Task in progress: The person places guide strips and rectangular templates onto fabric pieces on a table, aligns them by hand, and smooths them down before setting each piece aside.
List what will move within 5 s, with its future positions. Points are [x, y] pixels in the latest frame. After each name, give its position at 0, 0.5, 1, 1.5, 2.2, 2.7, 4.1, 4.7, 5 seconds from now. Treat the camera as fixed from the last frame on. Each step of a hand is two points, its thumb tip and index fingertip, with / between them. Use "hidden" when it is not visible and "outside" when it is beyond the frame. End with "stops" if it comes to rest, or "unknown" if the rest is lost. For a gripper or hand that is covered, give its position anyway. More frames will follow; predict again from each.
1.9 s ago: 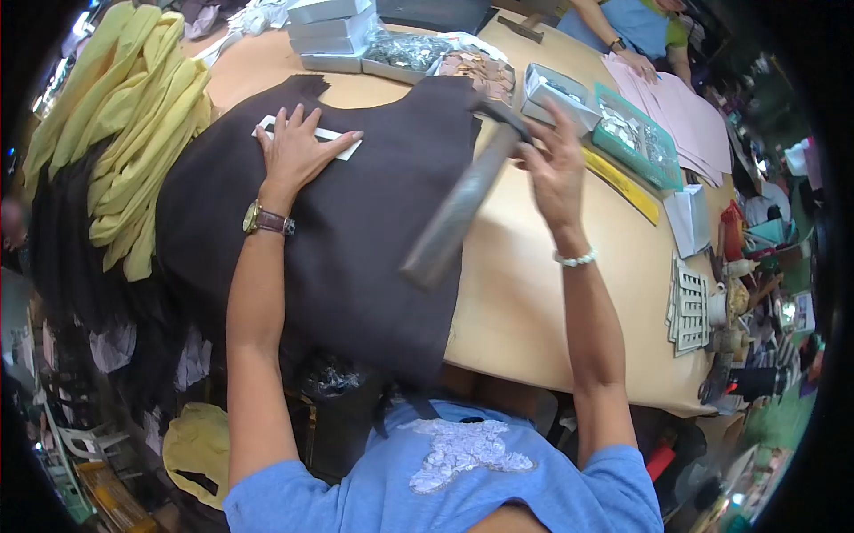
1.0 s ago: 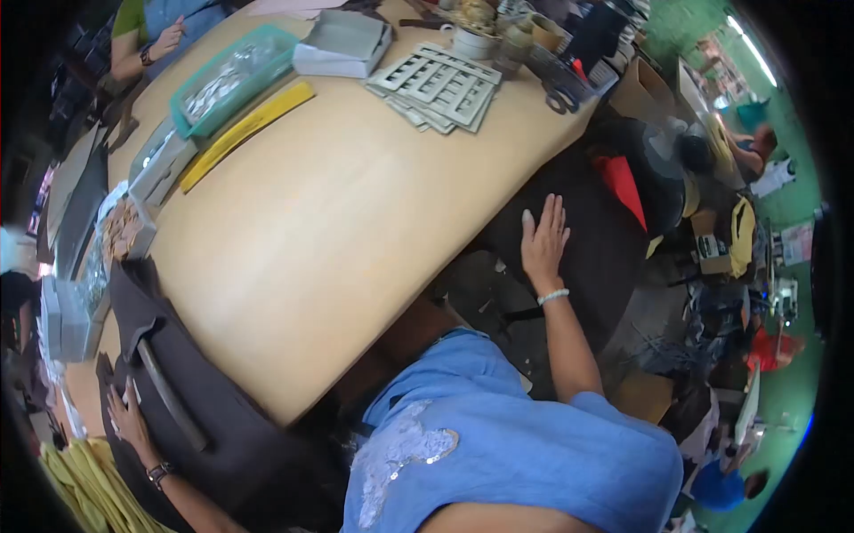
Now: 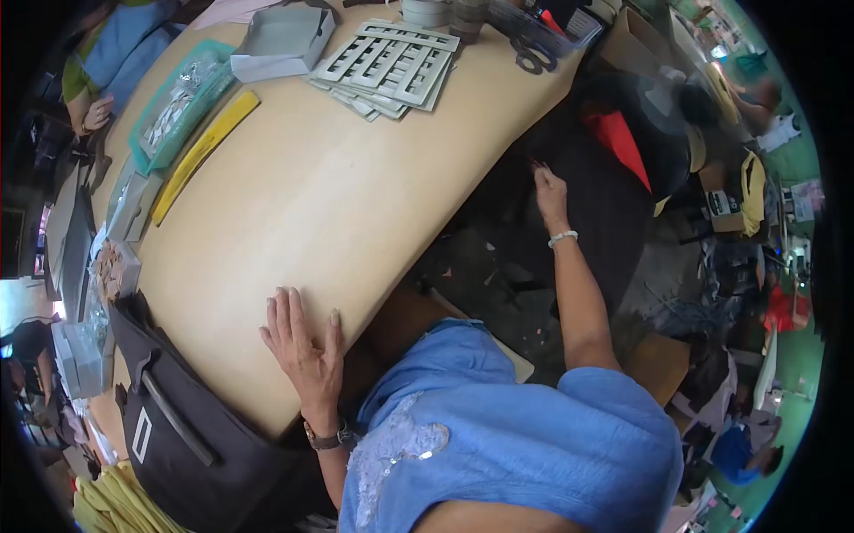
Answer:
yellow guide strip: [200, 151] [200, 151] [200, 151] [200, 151] [189, 165] [172, 171] [258, 226] stops
dark brown fabric piece: [594, 227] [557, 199] [273, 187] [278, 273] [289, 277] [319, 276] stops
left hand: [332, 319]/[292, 290] [342, 316]/[302, 280] [246, 302]/[232, 280] [249, 400]/[200, 396] [359, 317]/[289, 294] [359, 316]/[291, 291] [226, 313]/[188, 315] [227, 316]/[202, 311] [229, 315]/[201, 310]
right hand: [534, 168]/[531, 168] [640, 116]/[617, 116] [109, 279]/[106, 254] [333, 247]/[330, 186] [206, 174]/[201, 159] [161, 175]/[158, 169] [311, 156]/[306, 134] [313, 161]/[299, 133] [315, 164]/[298, 145]

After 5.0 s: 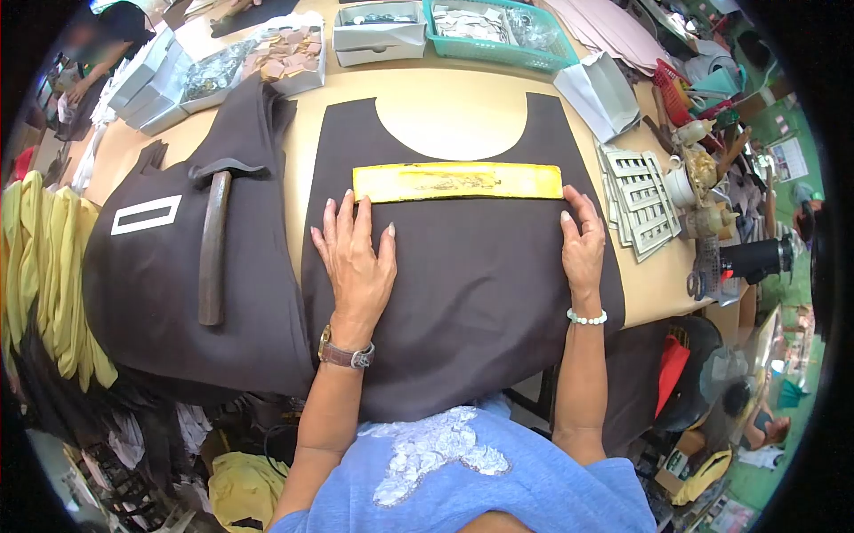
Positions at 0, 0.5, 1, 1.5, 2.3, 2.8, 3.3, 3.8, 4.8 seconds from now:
yellow guide strip: [458, 181] [462, 178] [467, 178] [473, 179] [458, 179] [454, 179] [457, 180] [461, 184] [494, 184]
left hand: [387, 232]/[364, 197] [385, 231]/[367, 195] [385, 230]/[366, 194] [387, 231]/[367, 196] [385, 230]/[367, 198] [387, 230]/[366, 199] [386, 229]/[365, 198] [389, 217]/[378, 188] [387, 184]/[402, 187]
right hand: [564, 216]/[566, 189] [559, 216]/[559, 198] [556, 217]/[557, 197] [554, 220]/[557, 196] [549, 219]/[555, 194] [547, 219]/[554, 193] [546, 215]/[554, 193] [545, 209]/[553, 195] [687, 228]/[687, 221]

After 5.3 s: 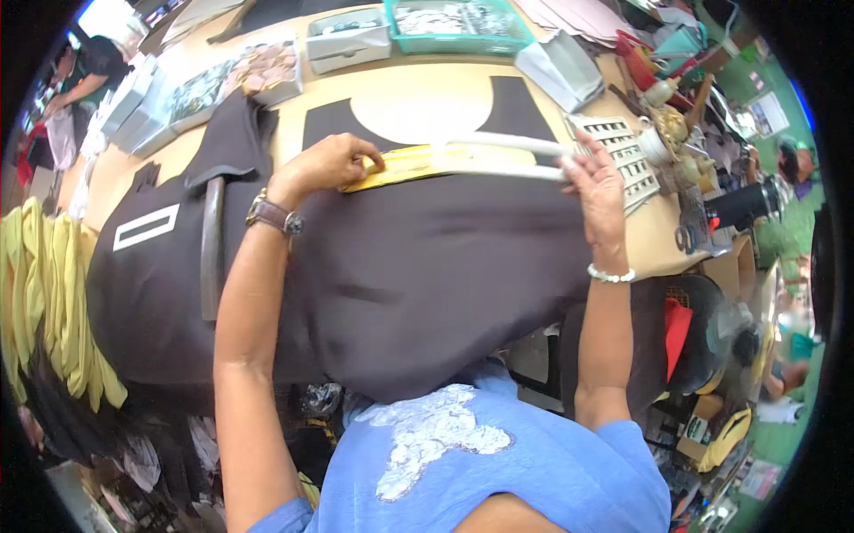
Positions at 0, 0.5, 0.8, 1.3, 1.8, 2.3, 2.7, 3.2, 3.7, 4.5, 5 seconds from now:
white rectangular frame template: [504, 156] [451, 194] [451, 195] [448, 194] [445, 195] [442, 193] [435, 191] [446, 190] stops
left hand: [361, 174]/[379, 165] [367, 189]/[377, 167] [375, 199]/[377, 166] [381, 193]/[376, 163] [381, 195]/[377, 164] [378, 193]/[380, 164] [368, 218]/[385, 202] [363, 221]/[388, 197] [368, 217]/[386, 198] [358, 224]/[395, 206] [358, 238]/[377, 219]
right hand: [565, 162]/[575, 132] [498, 183]/[509, 155] [497, 182]/[509, 154] [506, 180]/[524, 153] [503, 181]/[520, 156] [499, 185]/[496, 174] [487, 176]/[477, 161] [413, 208]/[401, 179] [503, 190]/[492, 164] [441, 229]/[435, 203] [525, 208]/[519, 198]

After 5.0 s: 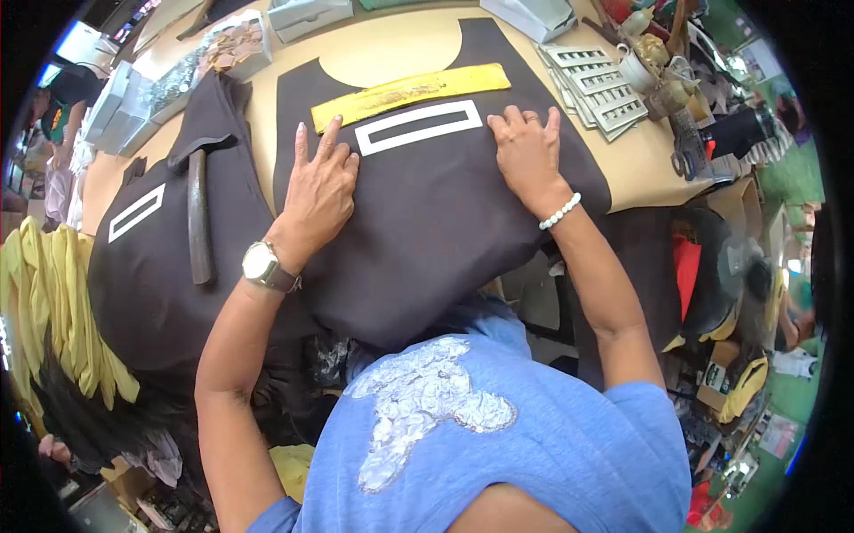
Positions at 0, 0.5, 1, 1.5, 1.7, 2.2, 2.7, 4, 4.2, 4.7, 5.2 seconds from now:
yellow guide strip: [411, 91] [395, 61] [401, 47] stops
dark brown fabric piece: [430, 197] [430, 197] [430, 197] [430, 197] [430, 197] [456, 200] [148, 412] [178, 251] [190, 259] [180, 265] [181, 246]
white rectangular frame template: [419, 127] [419, 127] [419, 127] [419, 127] [419, 127] [448, 146] hidden [121, 191] [136, 206] stops
left hand: [334, 179]/[353, 160] [333, 151]/[308, 123] [332, 150]/[307, 124] [333, 147]/[308, 124] [334, 152]/[305, 122] [358, 226]/[367, 192] unknown
right hand: [503, 131]/[496, 123] [405, 71]/[397, 51] unknown

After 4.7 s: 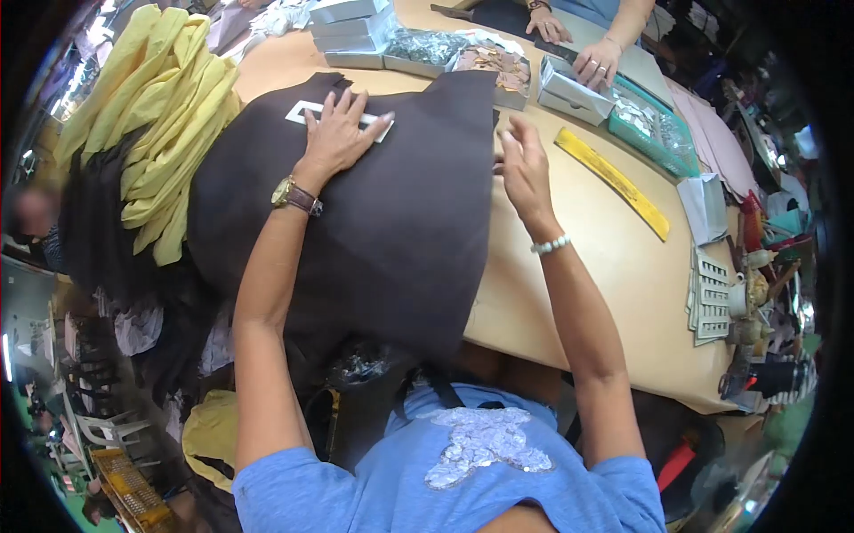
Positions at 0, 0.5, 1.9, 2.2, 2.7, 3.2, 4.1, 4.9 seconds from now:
dark brown fabric piece: [340, 207] [357, 192] [358, 213] stops
dark brown fabric piece: hidden hidden hidden hidden [634, 470] [634, 470] [638, 470] [633, 450]
left hand: [387, 122]/[361, 92] [384, 126]/[358, 107] [384, 129]/[357, 109] [375, 128]/[357, 108] [356, 95]/[352, 74] [390, 125]/[375, 103] [391, 126]/[380, 105] [387, 120]/[377, 94]
right hand: [496, 136]/[504, 123] [422, 198]/[405, 177] [419, 181]/[415, 166] [431, 286]/[410, 242] [638, 405]/[662, 409] [648, 409]/[658, 406] [653, 412]/[654, 412] [679, 421]/[675, 424]

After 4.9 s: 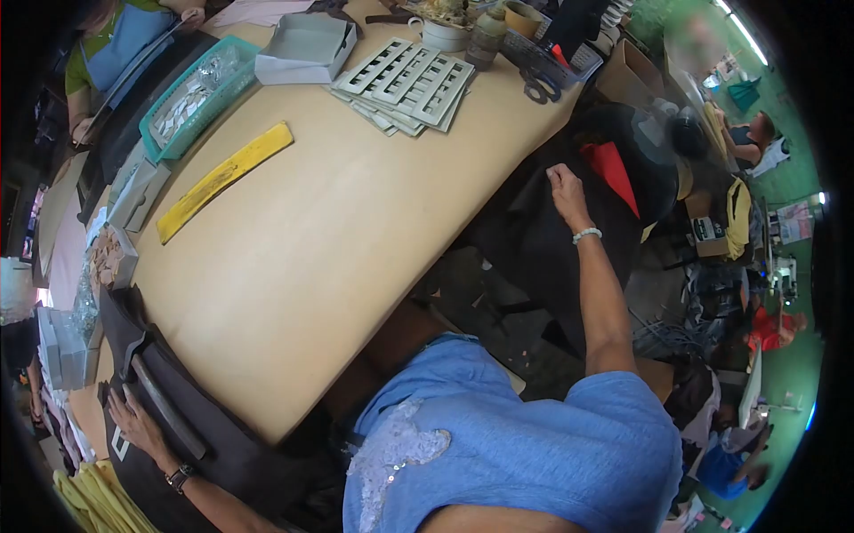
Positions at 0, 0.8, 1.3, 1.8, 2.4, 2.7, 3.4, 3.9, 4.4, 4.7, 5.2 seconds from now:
yellow guide strip: [222, 180] [222, 180] [222, 180] [222, 180] [222, 180] [222, 180] [129, 219] [280, 264] [251, 234] [246, 238] [252, 245]
dark brown fabric piece: [550, 240] [573, 243] [543, 231] [300, 302] [310, 303] [305, 317] stops
left hand: [126, 393]/[110, 386] [549, 263]/[528, 241] [465, 85]/[463, 63] [186, 345]/[146, 336] [317, 321]/[268, 297] [321, 324]/[269, 302] [323, 330]/[264, 312] [276, 336]/[229, 321] [247, 306]/[202, 303] [243, 308]/[194, 305] [233, 314]/[190, 316]
right hand: [548, 169]/[550, 173] [577, 167]/[577, 170] [560, 167]/[550, 141] [336, 257]/[336, 195] [379, 252]/[392, 194] [293, 196]/[290, 163] [133, 187]/[144, 173] [339, 225]/[336, 186] [320, 198]/[323, 152] [317, 195]/[321, 146] [328, 179]/[325, 152]

